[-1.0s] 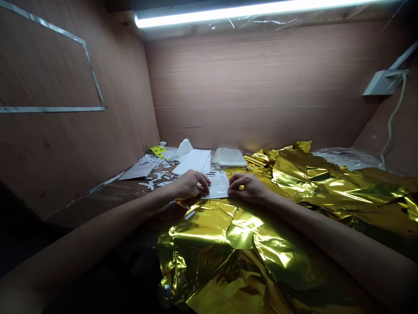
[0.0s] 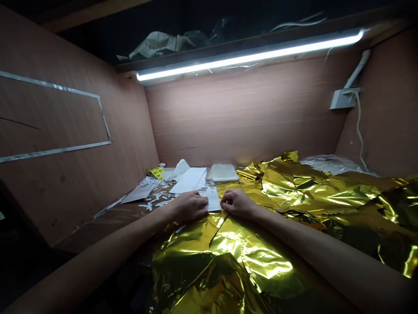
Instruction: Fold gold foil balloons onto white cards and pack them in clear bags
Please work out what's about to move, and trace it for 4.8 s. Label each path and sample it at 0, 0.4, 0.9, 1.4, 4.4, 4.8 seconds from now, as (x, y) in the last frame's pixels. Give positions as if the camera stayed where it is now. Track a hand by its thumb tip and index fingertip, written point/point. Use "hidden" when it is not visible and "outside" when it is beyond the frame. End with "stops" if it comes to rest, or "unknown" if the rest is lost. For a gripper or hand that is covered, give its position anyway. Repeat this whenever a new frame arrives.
clear bag packed with white card and gold balloon: (208, 198) (180, 169) (144, 188) stops
gold foil balloon: (222, 257) (222, 257) (222, 257) (222, 257) (237, 261) (233, 246)
left hand: (208, 213)/(209, 210) (168, 172)/(168, 168) (133, 193)/(129, 195) outside/(238, 246) (352, 244)/(351, 232) (335, 149)/(335, 162)
right hand: (224, 204)/(220, 206) (224, 204)/(220, 207) (224, 205)/(221, 208) (223, 205)/(221, 206) outside (262, 288)/(239, 259)

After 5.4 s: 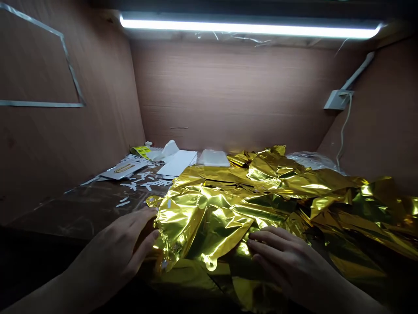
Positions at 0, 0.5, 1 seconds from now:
gold foil balloon: (206, 227) (218, 210) (222, 205)
left hand: (160, 233)/(165, 215) (195, 207)/(182, 191) (208, 186)/(190, 179)
right hand: (259, 254)/(246, 251) (265, 211)/(255, 210) (230, 295)/(221, 249)

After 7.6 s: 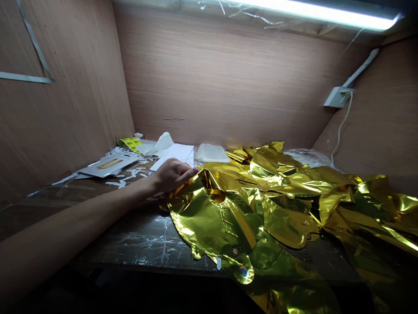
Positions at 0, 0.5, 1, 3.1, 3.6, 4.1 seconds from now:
gold foil balloon: (214, 220) (224, 220) (237, 235) (220, 217) (257, 192) (278, 199)
left hand: (197, 171)/(182, 182) (224, 238)/(233, 207) (228, 234)/(230, 238) unknown

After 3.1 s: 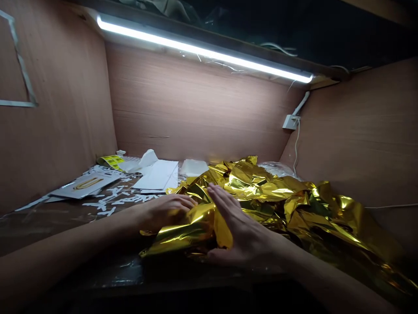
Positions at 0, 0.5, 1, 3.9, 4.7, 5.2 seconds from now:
gold foil balloon: (199, 227) (231, 202) (245, 206) (204, 227) (203, 229) (190, 225)
right hand: (212, 252)/(209, 190) (234, 186)/(234, 184) (289, 177)/(285, 179) (204, 220)/(194, 204) (202, 221)/(194, 204) (193, 228)/(190, 222)

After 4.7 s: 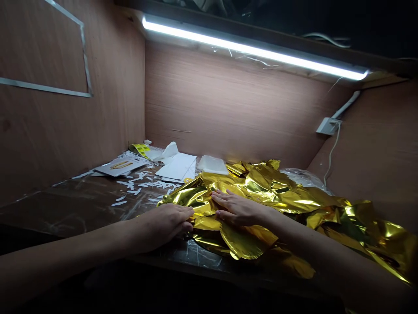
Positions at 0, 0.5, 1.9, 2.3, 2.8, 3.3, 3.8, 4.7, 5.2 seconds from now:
gold foil balloon: (216, 222) (203, 215) (198, 212) (199, 204) (219, 217) (221, 212) (225, 214) stops
left hand: (191, 227)/(198, 225) (181, 212)/(189, 216) (141, 205)/(139, 208) (180, 224)/(183, 178) (203, 217)/(207, 211) (205, 215)/(209, 211) (200, 224)/(205, 228) (200, 223)/(211, 227) (198, 223)/(211, 227)
right hand: (215, 214)/(209, 197) (206, 219)/(204, 213) (218, 212)/(215, 216) (234, 210)/(219, 201) (242, 218)/(237, 200) (239, 186)/(231, 188) (246, 193)/(249, 192) stops

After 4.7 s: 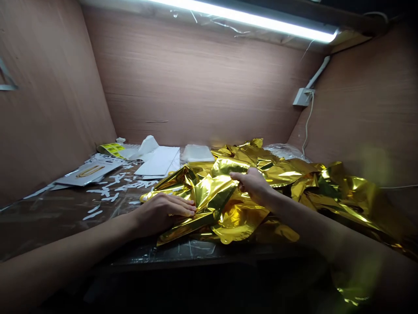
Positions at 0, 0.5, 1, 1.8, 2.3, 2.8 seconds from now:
gold foil balloon: (217, 205) (216, 204) (213, 213) stops
left hand: (188, 218)/(199, 219) (186, 218)/(200, 219) (184, 217)/(198, 219) (186, 215)/(194, 220) (182, 216)/(182, 222) (184, 220)/(199, 214)
right hand: (228, 175)/(235, 176) (230, 177)/(234, 176) (218, 187)/(224, 185) (230, 195)/(211, 192) (226, 196)/(211, 188) unknown

